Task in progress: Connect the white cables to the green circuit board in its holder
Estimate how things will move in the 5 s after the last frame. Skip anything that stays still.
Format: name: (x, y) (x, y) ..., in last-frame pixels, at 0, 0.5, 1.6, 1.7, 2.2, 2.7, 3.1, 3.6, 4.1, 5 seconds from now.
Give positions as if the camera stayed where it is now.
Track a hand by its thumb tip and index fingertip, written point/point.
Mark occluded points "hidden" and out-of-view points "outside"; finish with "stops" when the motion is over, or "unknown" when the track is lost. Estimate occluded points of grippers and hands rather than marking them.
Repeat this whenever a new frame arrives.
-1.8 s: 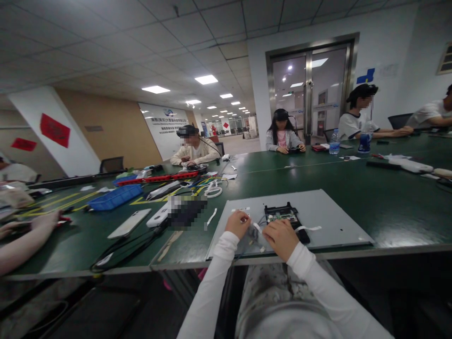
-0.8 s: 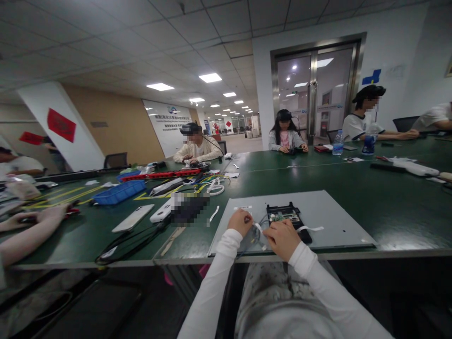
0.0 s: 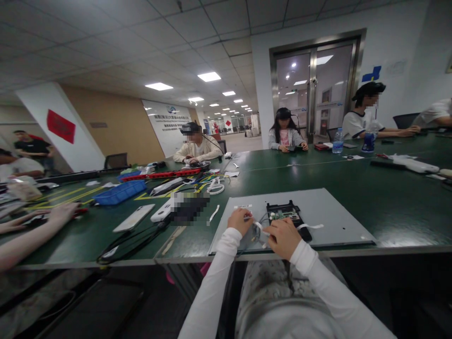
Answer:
left hand: (252, 219)/(251, 217) (249, 220)/(250, 217) (250, 217)/(249, 218) (251, 217)/(249, 217) (251, 218)/(249, 217) (256, 216)/(251, 218) (260, 220)/(253, 218) (261, 224)/(254, 218) (257, 220)/(252, 217) (254, 221)/(252, 217)

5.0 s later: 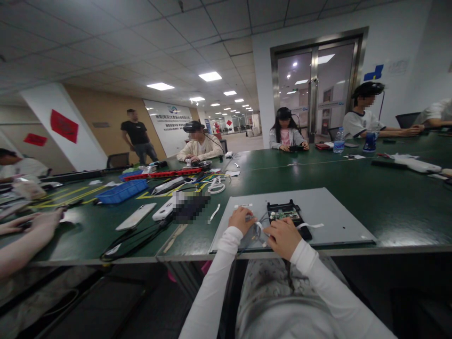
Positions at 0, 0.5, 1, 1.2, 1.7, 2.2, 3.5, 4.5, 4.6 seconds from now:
white ribbon cable: (214, 213) (214, 213) (216, 210) (216, 211) (217, 210) (216, 212) (233, 197) (263, 196) (265, 198)
left hand: (255, 220)/(252, 216) (244, 216)/(249, 212) (217, 213)/(212, 210) (215, 213)/(216, 207) (214, 213)/(216, 207) (213, 215)/(214, 210) (230, 200)/(230, 201) (261, 202)/(259, 202) (261, 202)/(259, 202)
right hand: (270, 237)/(266, 236) (271, 236)/(264, 231) (271, 237)/(264, 234) (271, 237)/(264, 234) (271, 237)/(264, 234) (270, 237)/(265, 235) (272, 221)/(264, 217) (276, 196)/(270, 195) (278, 194)/(273, 193)

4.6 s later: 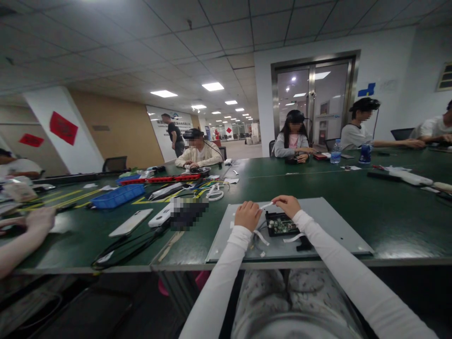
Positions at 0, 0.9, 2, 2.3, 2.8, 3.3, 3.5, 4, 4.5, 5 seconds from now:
white ribbon cable: (265, 206) (269, 214) stops
left hand: (261, 210)/(259, 210) (262, 218)/(266, 217) (262, 220)/(266, 219) stops
right hand: (278, 203)/(273, 202) (279, 209)/(275, 209) (278, 214)/(274, 212) (278, 214)/(274, 212) (278, 214)/(274, 211) (278, 214)/(274, 212) (278, 214)/(274, 212) (277, 215)/(273, 212) (275, 216)/(273, 214) (278, 212)/(273, 213)

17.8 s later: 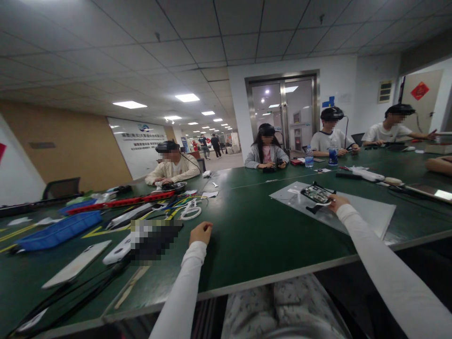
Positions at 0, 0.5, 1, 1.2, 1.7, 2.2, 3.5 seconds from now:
green circuit board in black holder: (317, 195) (324, 186) (328, 182) (330, 182) (334, 183) (340, 191) hidden
right hand: (328, 195)/(332, 193) (336, 193)/(337, 192) (339, 191)/(340, 190) (339, 190)/(340, 189) (341, 190)/(342, 189) (343, 189)/(341, 190) unknown

